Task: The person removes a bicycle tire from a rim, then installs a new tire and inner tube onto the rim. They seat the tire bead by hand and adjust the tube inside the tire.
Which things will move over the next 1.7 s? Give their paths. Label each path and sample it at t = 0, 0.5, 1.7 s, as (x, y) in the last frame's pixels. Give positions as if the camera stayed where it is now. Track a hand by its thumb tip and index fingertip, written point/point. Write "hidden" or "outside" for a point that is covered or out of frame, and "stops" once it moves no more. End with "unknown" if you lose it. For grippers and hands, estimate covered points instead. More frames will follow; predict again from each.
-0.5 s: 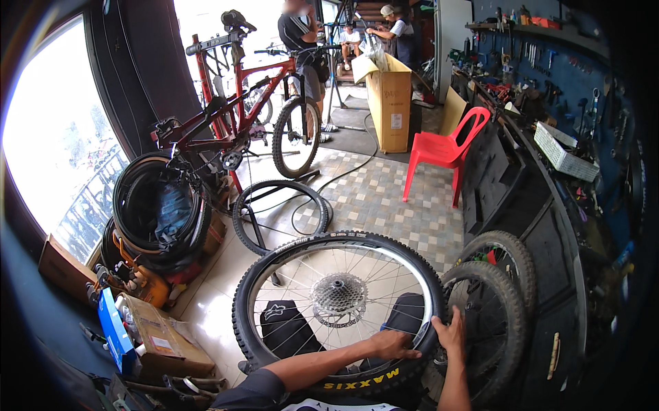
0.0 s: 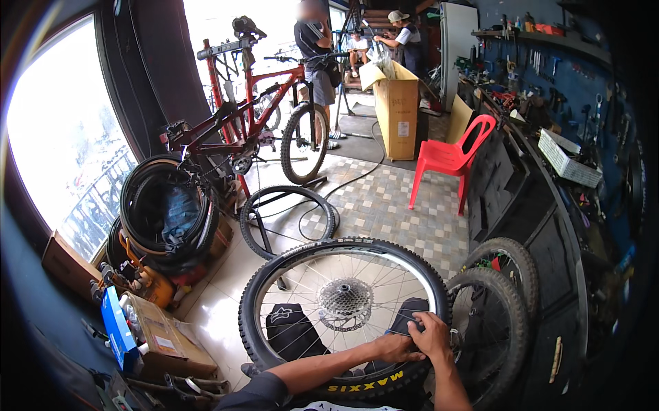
right hand: (409, 323)/(415, 315) (411, 319)/(416, 310) (293, 320)/(218, 284)

